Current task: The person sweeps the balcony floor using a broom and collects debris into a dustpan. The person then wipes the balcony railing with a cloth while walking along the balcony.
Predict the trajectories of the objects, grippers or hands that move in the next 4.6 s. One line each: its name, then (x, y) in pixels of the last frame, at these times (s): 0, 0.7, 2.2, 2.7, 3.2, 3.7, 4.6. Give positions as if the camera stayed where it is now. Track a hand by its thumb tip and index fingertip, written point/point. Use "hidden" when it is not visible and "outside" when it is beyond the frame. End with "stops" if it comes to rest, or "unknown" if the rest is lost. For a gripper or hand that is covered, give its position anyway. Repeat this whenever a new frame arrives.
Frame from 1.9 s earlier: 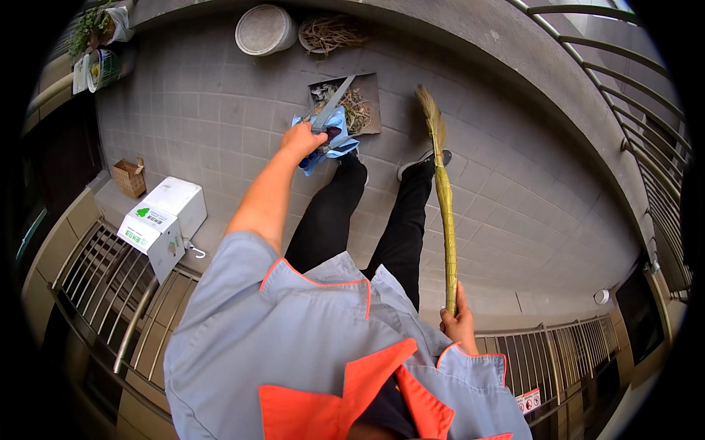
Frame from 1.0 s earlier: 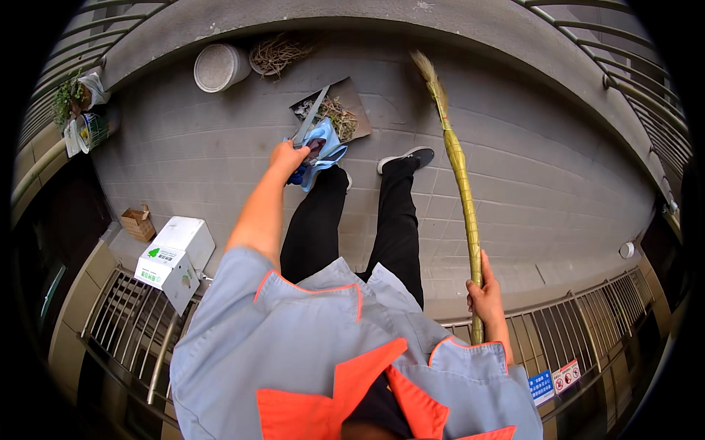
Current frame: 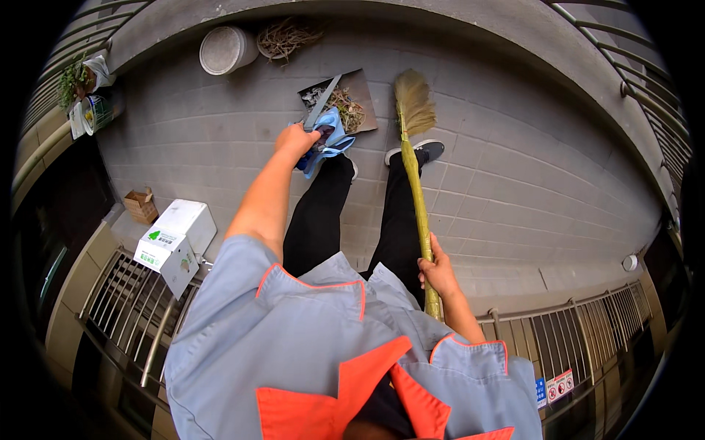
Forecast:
yellow straw broom: (415, 181) (458, 208) (550, 265) (576, 268) (588, 279) (598, 278) (626, 269)
long-handled metal dustpan: (340, 104) (368, 99) (618, 177) (629, 201) (629, 207) (635, 222) (647, 230)
blue bag with cleaning cloths: (326, 141) (331, 141) (604, 162) (629, 188) (628, 201) (635, 217) (646, 231)
left hand: (317, 135)/(303, 133) (312, 140)/(301, 138) (613, 146)/(603, 139) (641, 178)/(636, 172) (637, 194)/(633, 190) (642, 211)/(639, 208) (651, 226)/(649, 225)
right hand: (420, 262)/(431, 235) (459, 337)/(473, 307) (518, 308)/(521, 300) (559, 292)/(559, 287) (579, 295)/(578, 292) (592, 290)/(591, 288) (620, 281)/(619, 281)

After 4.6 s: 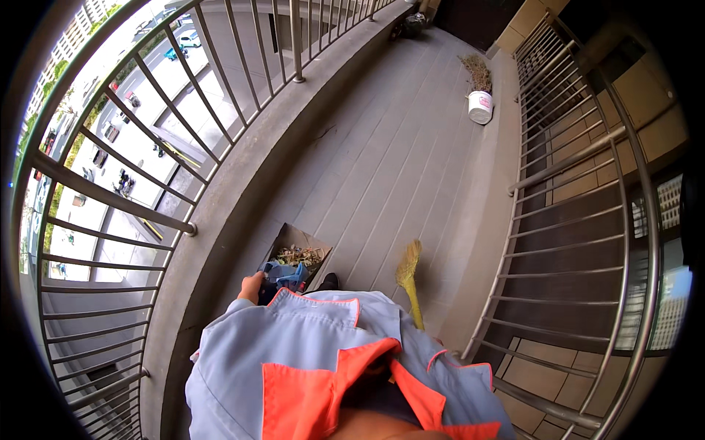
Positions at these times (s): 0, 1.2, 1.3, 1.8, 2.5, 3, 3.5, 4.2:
yellow straw broom: (411, 286) (361, 133) (355, 127) (388, 83) (403, 73) (402, 71) (415, 46) (416, 35)
long-handled metal dustpan: (297, 253) (316, 165) (315, 159) (325, 142) (351, 104) (354, 85) (371, 71) (391, 48)
blue bag with cleaning cloths: (283, 279) (321, 192) (320, 189) (343, 167) (360, 124) (358, 100) (378, 80) (392, 54)
thin dry twig: (325, 132) (325, 132) (325, 132) (345, 111) (369, 86) hidden hidden hidden
left hand: (263, 274)/(264, 280) (305, 199)/(307, 205) (303, 196)/(307, 201) (331, 174)/(334, 179) (348, 124)/(349, 130) (349, 99)/(348, 105) (369, 74)/(369, 80) (386, 50)/(387, 54)
right hand: (421, 326)/(421, 324) (415, 142)/(414, 144) (405, 130)/(403, 129) (412, 93)/(412, 93) (434, 77)/(433, 80) (442, 71)/(437, 71) (439, 54)/(439, 55) (435, 43)/(436, 44)

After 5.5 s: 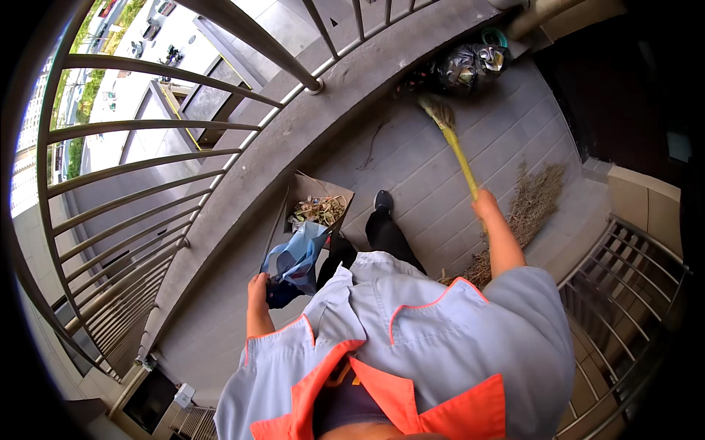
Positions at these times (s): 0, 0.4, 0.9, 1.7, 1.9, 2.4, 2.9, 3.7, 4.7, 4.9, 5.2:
yellow straw broom: (456, 152) (452, 146) (449, 156) (409, 177) (418, 172) (391, 199) (398, 190) (361, 211) (368, 217) (366, 225) (362, 223)
long-handled metal dustpan: (318, 206) (318, 200) (306, 207) (302, 218) (300, 221) (300, 228) (298, 240) (283, 275) (316, 273) (314, 269) (311, 264)
blue bag with cleaning cloths: (293, 262) (298, 252) (293, 258) (293, 266) (292, 268) (294, 271) (299, 279) (297, 303) (328, 297) (329, 291) (325, 284)
left hand: (266, 275)/(269, 278) (274, 265)/(276, 267) (270, 268)/(273, 271) (273, 277)/(276, 281) (272, 279)/(275, 282) (277, 280)/(278, 283) (281, 286)/(282, 288) (285, 308)/(287, 309) (318, 301)/(319, 303) (319, 293)/(319, 296) (317, 285)/(316, 289)
right hand: (472, 204)/(476, 196) (462, 198)/(468, 192) (457, 215)/(464, 207) (436, 226)/(441, 219) (442, 236)/(447, 227) (432, 240)/(433, 232) (419, 232)/(422, 232) (411, 245)/(411, 236) (403, 241)/(394, 222) (419, 255)/(405, 237) (416, 259)/(402, 239)

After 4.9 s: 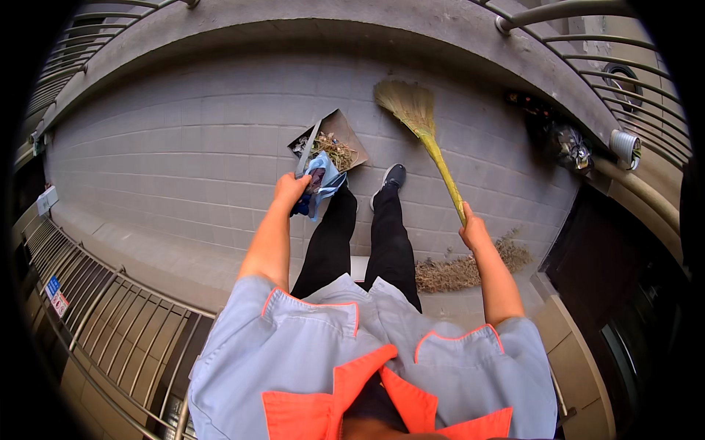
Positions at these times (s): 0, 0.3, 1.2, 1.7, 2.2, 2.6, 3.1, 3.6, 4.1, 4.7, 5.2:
yellow straw broom: (436, 156) (448, 150) (431, 182) (422, 182) (385, 194) (424, 190) (374, 196) (406, 211) (415, 203) (448, 229) (467, 239)
long-handled metal dustpan: (329, 145) (327, 137) (328, 131) (326, 132) (316, 130) (315, 138) (311, 133) (319, 119) (299, 108) (301, 109) (299, 132)
blue bag with cleaning cloths: (319, 185) (319, 174) (321, 163) (322, 164) (312, 166) (310, 173) (309, 170) (308, 171) (294, 178) (287, 186) (280, 198)
thin dry twig: (411, 116) (411, 116) (390, 112) (351, 130) hidden hidden hidden hidden hidden hidden hidden
left hand: (308, 177)/(297, 182) (312, 167)/(299, 170) (321, 149)/(306, 157) (318, 150)/(304, 158) (310, 156)/(297, 160) (305, 167)/(292, 169) (303, 166)/(294, 168) (286, 173)/(285, 179) (266, 189)/(269, 193) (257, 199)/(263, 202) (250, 202)/(256, 204)
right hand: (463, 229)/(464, 201) (474, 231)/(478, 201) (446, 252)/(453, 226) (434, 264)/(442, 235) (428, 288)/(431, 255) (448, 283)/(455, 253) (425, 291)/(429, 259) (454, 326)/(463, 299) (463, 313)/(471, 290) (462, 307)/(467, 288) (461, 308)/(463, 292)

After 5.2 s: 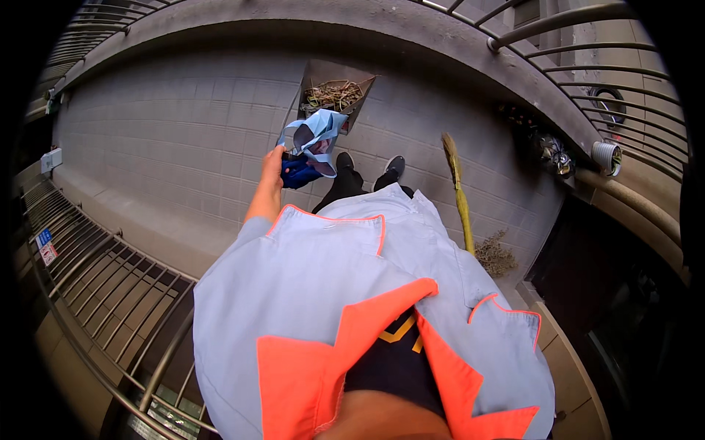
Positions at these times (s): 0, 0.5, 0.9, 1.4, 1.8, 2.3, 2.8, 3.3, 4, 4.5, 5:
yellow straw broom: (460, 200) (392, 176) (429, 147) (406, 116) (463, 151) (481, 142) (472, 179) (487, 166) (466, 182) (433, 179) (452, 243)
long-handled metal dustpan: (334, 96) (310, 117) (305, 125) (319, 122) (339, 119) (375, 115) (392, 117) (386, 116) (383, 115) (383, 113) (434, 125)
blue bag with cleaning cloths: (310, 146) (293, 171) (291, 182) (298, 178) (306, 171) (338, 156) (355, 147) (363, 139) (365, 136) (363, 135) (391, 134)
left hand: (284, 146)/(287, 150) (267, 175)/(271, 178) (266, 187)/(269, 191) (270, 183)/(273, 188) (280, 174)/(281, 179) (312, 156)/(311, 161) (337, 140)/(332, 145) (354, 129)/(342, 133) (361, 127)/(348, 128) (359, 125)/(347, 125) (386, 116)/(376, 118)
right hand: (458, 262)/(459, 250) (442, 228)/(442, 220) (460, 199)/(465, 195) (438, 164)/(439, 159) (465, 181)/(462, 186) (485, 161)/(480, 168) (474, 231)/(469, 234) (485, 219)/(490, 219) (464, 242)/(468, 238) (453, 278)/(457, 269) (431, 288)/(434, 284)

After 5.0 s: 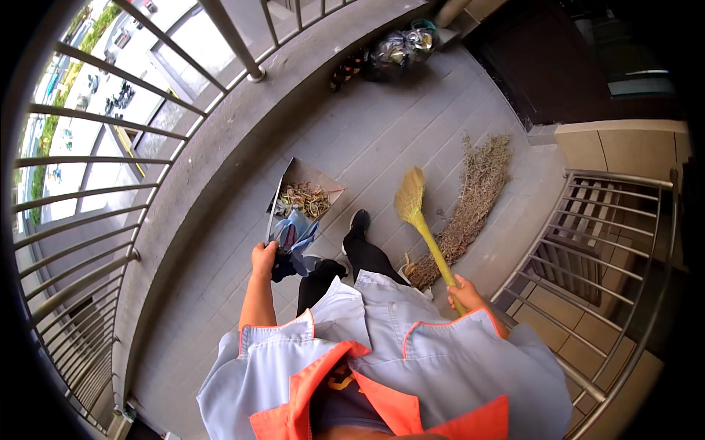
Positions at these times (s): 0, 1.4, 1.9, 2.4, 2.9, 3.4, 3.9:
yellow straw broom: (427, 236) (535, 118) (549, 61) (572, 26) (539, 1) outside (536, 11)
long-handled metal dustpan: (306, 194) (443, 73) (465, 36) (467, 17) (456, 11) stops
blue bag with cleaning cloths: (293, 243) (415, 85) (446, 47) (447, 21) (444, 18) (456, 26) (459, 28)
left hand: (275, 243)/(274, 248) (406, 67)/(397, 73) (434, 31)/(428, 36) (437, 9)/(432, 14) (434, 5)/(431, 10) (447, 16)/(440, 23) (450, 15)/(445, 25)
right hand: (449, 288)/(451, 277) (557, 133)/(549, 133) (560, 65)/(558, 64) (576, 18)/(577, 19) outside outside outside

